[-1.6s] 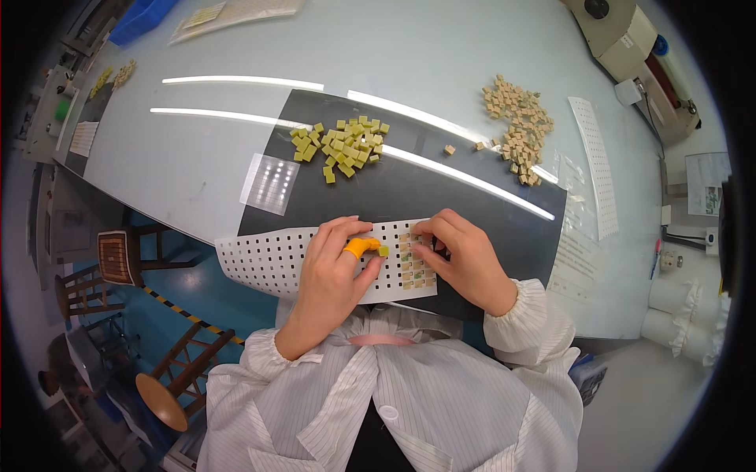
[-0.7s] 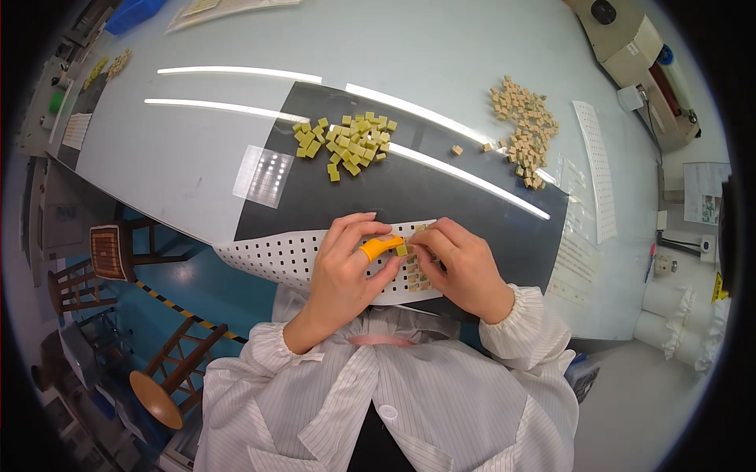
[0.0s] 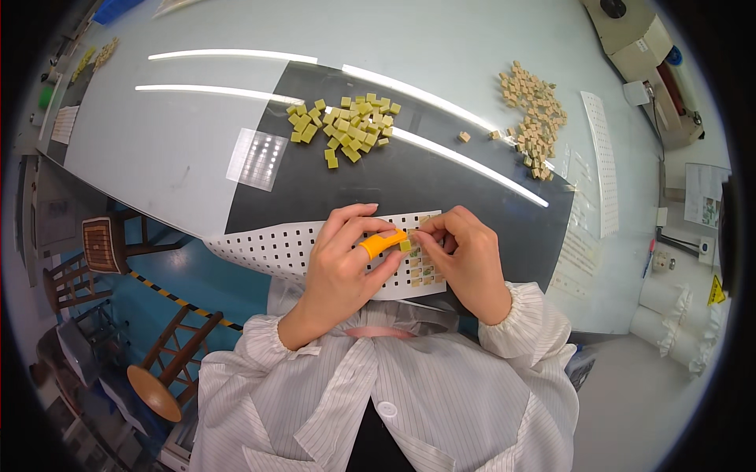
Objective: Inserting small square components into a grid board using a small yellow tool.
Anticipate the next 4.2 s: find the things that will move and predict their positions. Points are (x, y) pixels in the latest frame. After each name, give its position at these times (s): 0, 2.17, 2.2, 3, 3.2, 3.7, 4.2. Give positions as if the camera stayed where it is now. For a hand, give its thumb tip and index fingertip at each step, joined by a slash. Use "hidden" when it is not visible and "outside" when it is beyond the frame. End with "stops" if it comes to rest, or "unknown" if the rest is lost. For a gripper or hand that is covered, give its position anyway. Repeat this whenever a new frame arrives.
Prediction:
right hand: (420, 236)/(426, 230) (411, 254)/(415, 241) (410, 252)/(415, 239) (427, 246)/(425, 236) (425, 248)/(423, 238) (421, 246)/(428, 241) (415, 242)/(421, 250)

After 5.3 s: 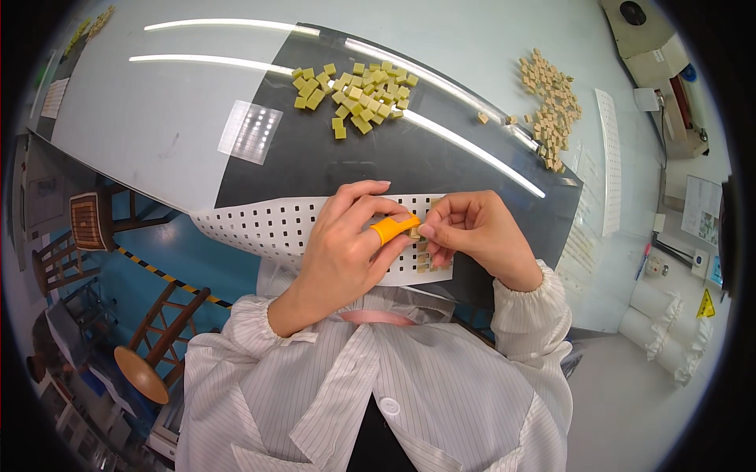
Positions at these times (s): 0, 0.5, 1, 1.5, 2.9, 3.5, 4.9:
right hand: (420, 229)/(426, 235) (415, 232)/(426, 235) (412, 230)/(427, 233) (442, 223)/(449, 213) (441, 216)/(442, 224) (423, 224)/(426, 234) (422, 220)/(425, 230)

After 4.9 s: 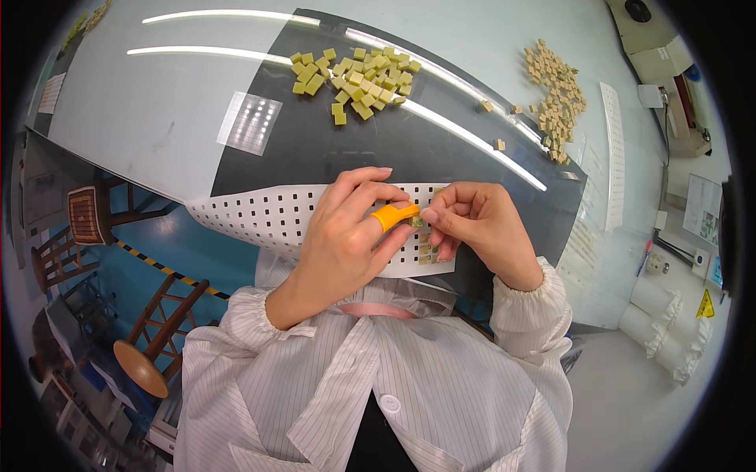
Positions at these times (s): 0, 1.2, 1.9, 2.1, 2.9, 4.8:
right hand: (424, 210)/(427, 220) (419, 222)/(423, 207) (422, 210)/(425, 208) (465, 183)/(465, 178) (444, 197)/(448, 188) (423, 218)/(429, 222)

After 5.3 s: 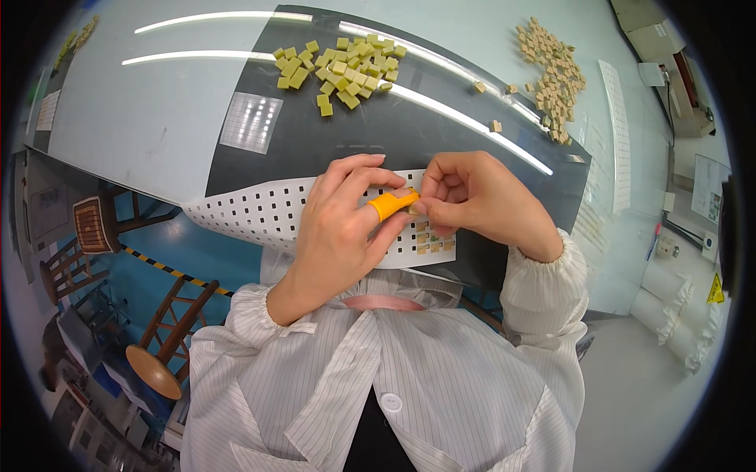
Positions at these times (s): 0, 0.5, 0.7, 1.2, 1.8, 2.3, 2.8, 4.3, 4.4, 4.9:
small green block with tan face: hidden hidden hidden hidden hidden (442, 221) (438, 224) (451, 133) (461, 166) (477, 193)
right hand: (415, 208)/(430, 210) (406, 210)/(430, 220) (420, 193)/(434, 216) (421, 204)/(430, 213) (410, 211)/(429, 211) (428, 229)/(446, 209) (425, 231)/(445, 201) (447, 145)/(451, 120) (448, 177)/(459, 151) (461, 210)/(475, 172)

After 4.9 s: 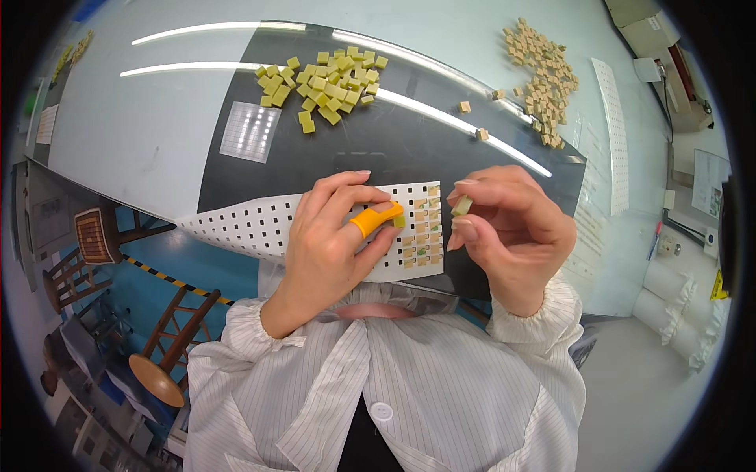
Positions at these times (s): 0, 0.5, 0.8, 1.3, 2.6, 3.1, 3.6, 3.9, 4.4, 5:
small green block with tan face: (461, 206) (473, 224) (476, 225) (480, 225) (472, 176) (480, 120) stops
right hand: (443, 225)/(454, 187) (485, 222)/(445, 200) (493, 222)/(450, 203) (497, 217)/(457, 212) (483, 160)/(467, 170) (449, 194)/(450, 184) (444, 196)/(450, 189) (440, 201)/(448, 197) (416, 215)/(418, 223) (411, 217)/(413, 225)

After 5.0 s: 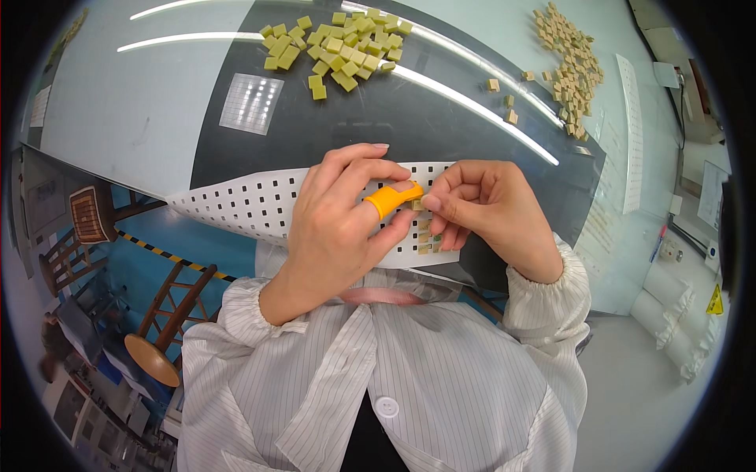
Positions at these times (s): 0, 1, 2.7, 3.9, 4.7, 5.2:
right hand: (429, 199)/(430, 207) (422, 208)/(435, 195) (432, 230)/(441, 225) (424, 208)/(432, 213) (425, 209)/(431, 214) (420, 216)/(441, 214)

